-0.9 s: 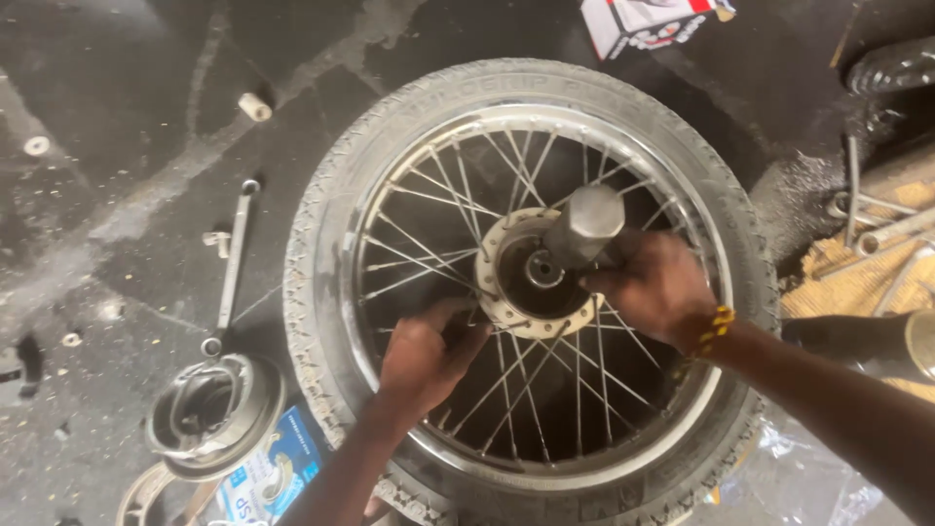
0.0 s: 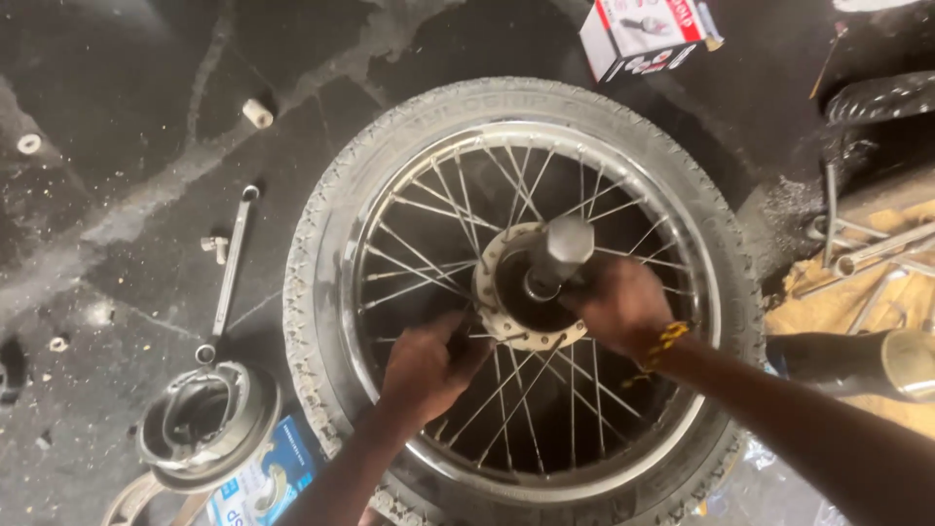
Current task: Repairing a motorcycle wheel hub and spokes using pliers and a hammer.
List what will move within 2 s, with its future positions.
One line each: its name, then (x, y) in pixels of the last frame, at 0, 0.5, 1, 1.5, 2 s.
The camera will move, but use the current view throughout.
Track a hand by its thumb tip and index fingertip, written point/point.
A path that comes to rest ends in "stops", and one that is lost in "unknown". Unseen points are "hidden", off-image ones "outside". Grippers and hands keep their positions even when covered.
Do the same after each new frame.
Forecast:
steel-headed hammer: (562, 254) (563, 252) (560, 252) (730, 490) outside
left hand: (491, 345)/(478, 321) (492, 343)/(477, 327) (493, 339)/(482, 323) (560, 312)/(571, 268) (560, 309)/(563, 292)
right hand: (566, 291)/(572, 287) (567, 289)/(569, 283) (568, 287)/(572, 290) (726, 498)/(733, 493) outside

